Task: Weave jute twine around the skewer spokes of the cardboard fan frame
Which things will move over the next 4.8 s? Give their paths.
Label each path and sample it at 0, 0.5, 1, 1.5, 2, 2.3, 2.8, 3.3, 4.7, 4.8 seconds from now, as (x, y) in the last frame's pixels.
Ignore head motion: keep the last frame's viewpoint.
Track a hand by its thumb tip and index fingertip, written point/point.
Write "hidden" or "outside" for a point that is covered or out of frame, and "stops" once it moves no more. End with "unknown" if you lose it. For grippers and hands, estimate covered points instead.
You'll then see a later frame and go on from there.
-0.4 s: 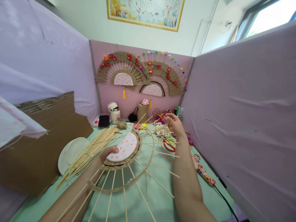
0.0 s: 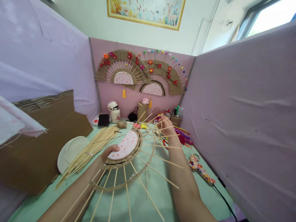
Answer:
cardboard fan frame with skewer spokes: hidden (133, 152) (123, 128) (121, 124) (131, 127) (129, 128) (127, 127) (130, 123) (152, 128) (152, 128)
jute twine strand: (158, 122) (151, 124) (145, 126) (172, 113) (135, 115) (132, 118) (115, 144) (113, 144) hidden hidden

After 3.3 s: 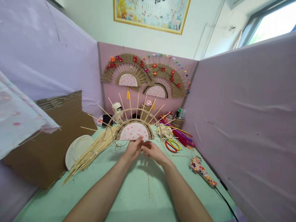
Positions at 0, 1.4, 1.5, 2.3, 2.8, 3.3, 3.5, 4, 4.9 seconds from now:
cardboard fan frame with skewer spokes: (135, 123) (156, 129) (156, 129) (150, 127) (157, 121) (171, 118) (168, 119) (168, 119) (172, 119)
jute twine strand: (118, 143) hidden hidden (123, 129) (129, 132) (133, 130) (133, 131) (133, 131) (126, 126)
left hand: (143, 135)/(143, 137) (156, 120)/(163, 116) (156, 123)/(164, 118) (144, 122)/(149, 114) (124, 113)/(127, 109) (135, 127)/(135, 128) (138, 119)/(141, 115) (139, 120)/(140, 120) (125, 120)/(123, 120)
right hand: (141, 147)/(142, 147) (150, 138)/(153, 133) (150, 138)/(153, 133) (149, 139)/(151, 135) (161, 134)/(163, 131) (175, 131)/(177, 129) (172, 131)/(173, 128) (173, 131)/(174, 128) (177, 131)/(178, 129)

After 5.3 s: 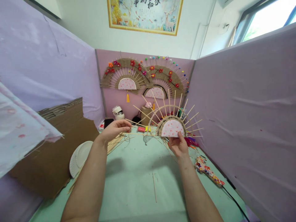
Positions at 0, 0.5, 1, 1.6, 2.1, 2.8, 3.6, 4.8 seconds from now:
cardboard fan frame with skewer spokes: (172, 119) (172, 119) (176, 118) (181, 117) (183, 118) (176, 118) (173, 120) (174, 120)
jute twine strand: (131, 132) (140, 141) (139, 138) (129, 142) (126, 141) (136, 136) (132, 134) (135, 134)
left hand: (131, 128)/(131, 127) (147, 140)/(149, 138) (148, 132)/(148, 131) (131, 141)/(129, 142) (127, 141)/(126, 142) (144, 132)/(143, 122) (130, 128)/(128, 128) (141, 129)/(142, 121)
right hand: (177, 131)/(179, 129) (178, 131)/(179, 129) (182, 130)/(183, 129) (184, 131)/(186, 129) (185, 131)/(189, 130) (181, 131)/(183, 129) (179, 131)/(181, 129) (179, 132)/(180, 130)

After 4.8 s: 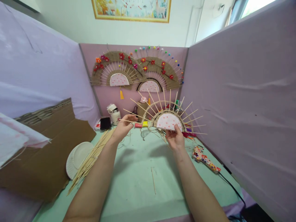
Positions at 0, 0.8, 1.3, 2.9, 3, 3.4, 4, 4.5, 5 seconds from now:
cardboard fan frame with skewer spokes: (168, 113) (166, 114) (165, 116) (166, 113) (166, 113) (168, 112) (166, 112) (163, 113) (160, 115)
jute twine strand: (129, 131) (125, 133) (122, 130) (136, 120) (133, 120) (140, 124) (140, 126) (139, 126) (132, 128)
left hand: (135, 125)/(136, 118) (126, 121)/(125, 120) (117, 120)/(117, 116) (135, 121)/(136, 117) (132, 120)/(133, 117) (139, 119)/(141, 119) (141, 120)/(138, 116) (140, 121)/(140, 116) (127, 117)/(128, 110)
right hand: (174, 125)/(175, 123) (172, 125)/(173, 123) (173, 125)/(174, 123) (172, 124)/(173, 123) (173, 124)/(174, 123) (175, 124)/(176, 123) (173, 124)/(174, 122) (170, 125)/(171, 123) (167, 125)/(168, 123)

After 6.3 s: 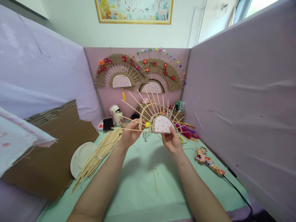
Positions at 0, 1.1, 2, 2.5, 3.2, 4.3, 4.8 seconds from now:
cardboard fan frame with skewer spokes: (161, 116) (157, 118) (154, 124) (153, 126) (153, 126) (153, 129) (156, 122)
jute twine strand: (140, 128) (135, 131) (119, 127) (121, 125) (119, 122) (137, 126) (135, 123)
left hand: (139, 122)/(141, 124) (137, 126)/(137, 122) (116, 122)/(115, 124) (120, 123)/(117, 123) (120, 120)/(117, 118) (140, 124)/(138, 126) (140, 120)/(139, 119)
right hand: (169, 126)/(169, 124) (165, 128)/(165, 125) (164, 130)/(164, 125) (163, 132)/(163, 128) (163, 132)/(162, 128) (163, 133)/(160, 128) (167, 128)/(166, 124)

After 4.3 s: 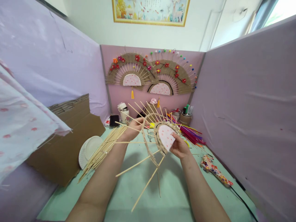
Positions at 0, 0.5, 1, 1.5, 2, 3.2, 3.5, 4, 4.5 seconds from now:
cardboard fan frame with skewer spokes: (160, 129) (164, 123) (164, 124) (164, 134) (164, 136) (163, 145) (164, 145) (160, 139) (152, 123)
jute twine strand: (146, 125) (145, 122) (145, 124) (141, 123) (132, 120) (127, 124) (133, 126) (147, 124) hidden
left hand: (150, 124)/(147, 125) (150, 120)/(148, 119) (148, 121)/(148, 120) (142, 122)/(142, 122) (132, 115)/(131, 116) (125, 121)/(124, 123) (133, 122)/(131, 124) (150, 119)/(148, 122) (150, 123)/(153, 126)
right hand: (170, 134)/(168, 130) (175, 131)/(174, 126) (175, 131)/(173, 126) (172, 134)/(167, 129) (172, 134)/(167, 129) (170, 139)/(164, 136) (171, 138)/(165, 134) (171, 136)/(166, 133) (163, 133)/(163, 132)

